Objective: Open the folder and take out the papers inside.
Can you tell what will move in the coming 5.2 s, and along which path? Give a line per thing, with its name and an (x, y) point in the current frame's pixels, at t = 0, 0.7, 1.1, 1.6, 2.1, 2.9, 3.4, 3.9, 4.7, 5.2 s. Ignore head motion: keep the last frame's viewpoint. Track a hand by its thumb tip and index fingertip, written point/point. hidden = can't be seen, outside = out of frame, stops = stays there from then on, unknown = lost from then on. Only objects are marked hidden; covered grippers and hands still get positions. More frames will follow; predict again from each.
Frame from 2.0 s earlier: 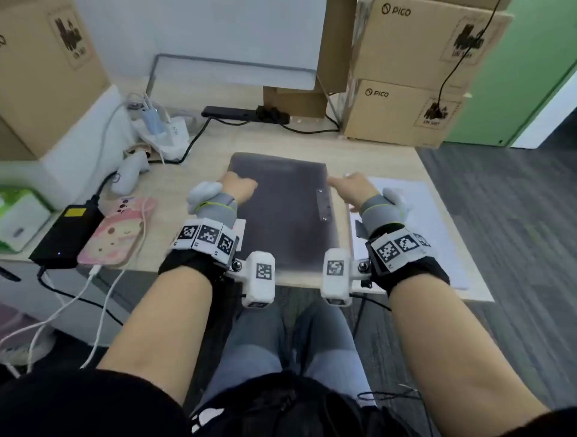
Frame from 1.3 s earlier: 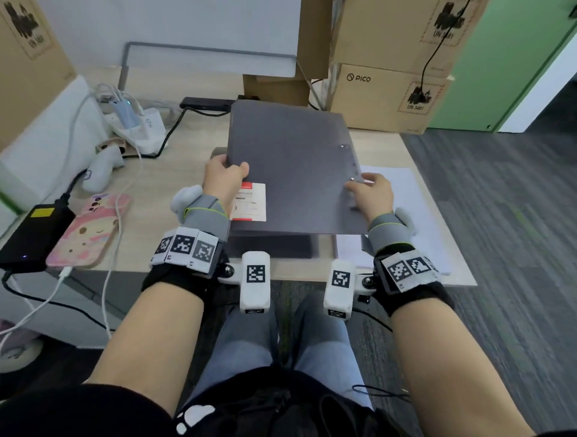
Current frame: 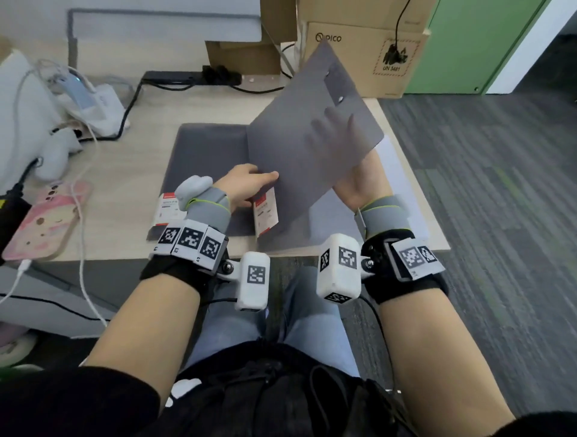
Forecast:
gray translucent clip folder: (307, 153) (205, 170) (256, 180) (271, 181) stops
left hand: (278, 171)/(263, 172) (124, 132)/(141, 111) (125, 188)/(122, 184) (139, 198)/(146, 185) (131, 152)/(147, 155) (210, 144)/(219, 135) (296, 141)/(294, 141) (296, 136)/(294, 134) (311, 115)/(312, 116) (304, 125)/(325, 120)
right hand: (326, 119)/(316, 117) (120, 139)/(136, 120) (161, 174)/(171, 168) (173, 183)/(180, 177) (177, 181)/(184, 176) (247, 157)/(247, 156) (316, 159)/(320, 157) (312, 160)/(326, 157) stops

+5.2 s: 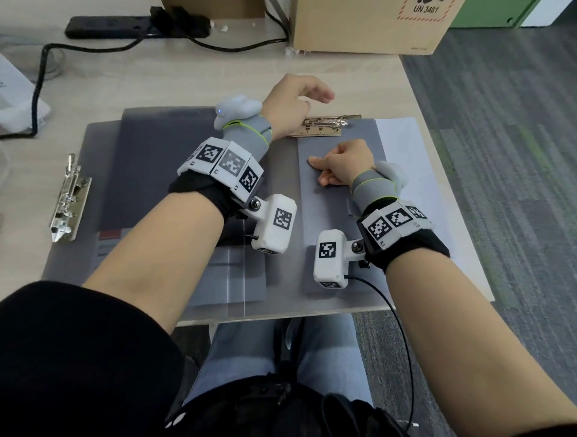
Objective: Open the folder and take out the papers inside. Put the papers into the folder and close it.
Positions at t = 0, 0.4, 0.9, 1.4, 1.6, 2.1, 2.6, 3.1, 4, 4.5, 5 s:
white paper sheet: (406, 180) (406, 180) (406, 180) (381, 191) (381, 191) (381, 193) (380, 192) (379, 191) (409, 177) (447, 113) (413, 67)
left hand: (297, 111)/(328, 102) (306, 150)/(324, 142) (329, 207)/(342, 195) (329, 210)/(342, 197) (330, 209)/(342, 197) (331, 208)/(342, 196) (332, 209)/(343, 198) (333, 210)/(344, 198) (329, 204)/(343, 194) (330, 203)/(334, 188) (297, 158)/(293, 138)
right hand: (308, 158)/(329, 158) (338, 172)/(338, 172) (421, 226)/(437, 210) (418, 229)/(436, 199) (420, 229)/(443, 203) (422, 229)/(443, 201) (418, 222)/(448, 203) (417, 218)/(451, 208) (452, 200)/(444, 182) (574, 187)/(550, 151) (471, 189)/(481, 176)

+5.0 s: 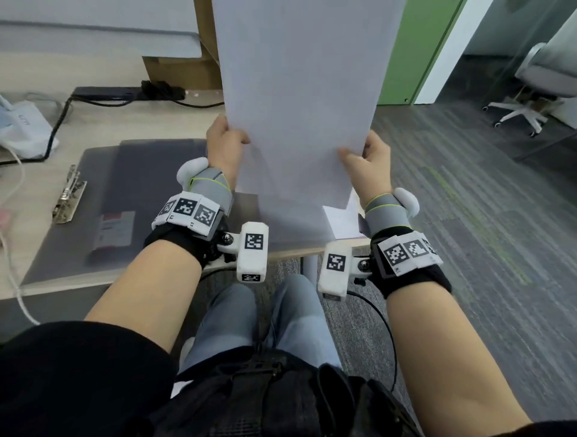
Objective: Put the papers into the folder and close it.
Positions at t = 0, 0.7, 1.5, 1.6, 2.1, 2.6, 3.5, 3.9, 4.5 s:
white paper sheet: (302, 95) (283, 102) (264, 199) (264, 201) (261, 196) (260, 196) (258, 201) (261, 204) (261, 204)
left hand: (248, 144)/(244, 132) (239, 107)/(245, 103) (216, 179)/(221, 182) (217, 181)/(222, 184) (214, 176)/(215, 176) (211, 173)/(214, 169) (241, 171)/(242, 157) stops
right hand: (342, 150)/(340, 139) (311, 118)/(314, 118) (308, 173)/(307, 167) (309, 176)/(307, 169) (305, 171)/(303, 164) (307, 173)/(303, 168) (270, 149)/(278, 144) (252, 117)/(248, 135) (234, 145)/(237, 134)

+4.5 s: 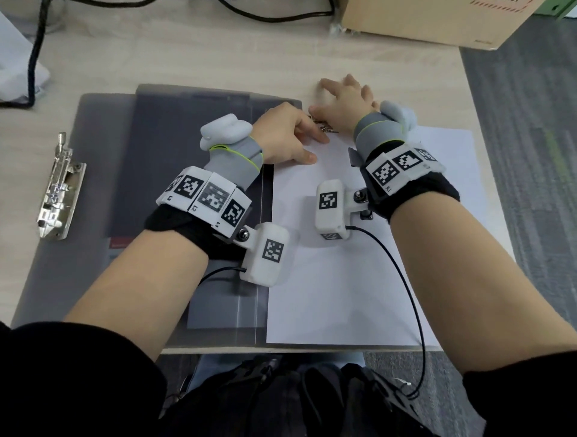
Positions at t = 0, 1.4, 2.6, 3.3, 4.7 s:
white paper sheet: (455, 180) (454, 207) (501, 197) (441, 144) (182, 189)
left hand: (316, 160)/(329, 139) (380, 252)/(393, 222) (373, 258)/(391, 227) (354, 154)/(335, 180) (50, 236)/(65, 200)
right hand: (313, 111)/(319, 86) (465, 256)/(486, 231) outside (529, 266)/(537, 230) (214, 201)/(227, 183)

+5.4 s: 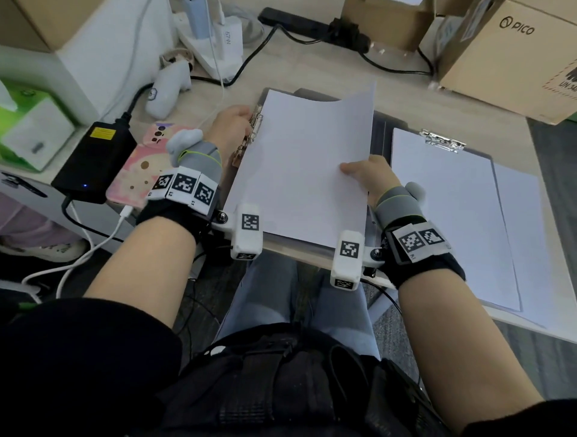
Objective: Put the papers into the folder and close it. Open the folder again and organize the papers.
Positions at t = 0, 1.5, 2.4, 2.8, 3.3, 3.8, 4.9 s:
gray translucent clip folder: (383, 167) (383, 167) (382, 199) (521, 200) (485, 234) stops
gray translucent clip folder: (312, 167) (312, 167) (312, 167) (312, 167) (312, 167) (312, 167) (332, 77)
white paper sheet: (305, 167) (300, 167) (357, 143) hidden hidden hidden hidden
left hand: (248, 134)/(260, 116) (240, 159)/(235, 161) (314, 72)/(340, 68) (485, 172)/(507, 140) (415, 227)/(446, 213) (331, 185)/(301, 155) (279, 111)/(279, 82)
right hand: (338, 169)/(343, 165) (336, 168)/(345, 161) (351, 158)/(349, 154) outside (514, 278)/(522, 263) (462, 222)/(458, 208) (408, 150)/(415, 153)

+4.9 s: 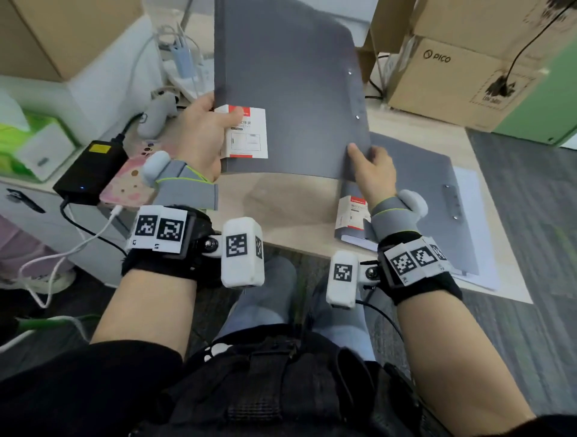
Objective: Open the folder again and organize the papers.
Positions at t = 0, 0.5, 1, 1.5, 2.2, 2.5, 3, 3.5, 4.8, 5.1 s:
gray translucent clip folder: (415, 194) (415, 194) (415, 194) (388, 228) (336, 153) stops
gray translucent clip folder: (288, 95) (401, 157) (410, 195) (390, 165) (346, 176) (379, 178) (420, 154) (327, 166) (330, 176) (330, 176)
left hand: (241, 115)/(241, 94) (347, 166)/(352, 158) (377, 196)/(361, 197) (343, 164)/(342, 173) (305, 174)/(291, 184) (334, 183)/(321, 188) (365, 179)/(362, 179) (257, 84)/(300, 106) (215, 172)/(212, 168) (219, 172)/(214, 166)
right hand: (352, 144)/(361, 150) (457, 204)/(466, 199) (461, 227)/(470, 227) (436, 202)/(450, 201) (401, 199)/(409, 201) (459, 186)/(443, 182) (468, 125)/(433, 137) (291, 100)/(303, 91) (263, 164)/(263, 158) (260, 167)/(264, 159)

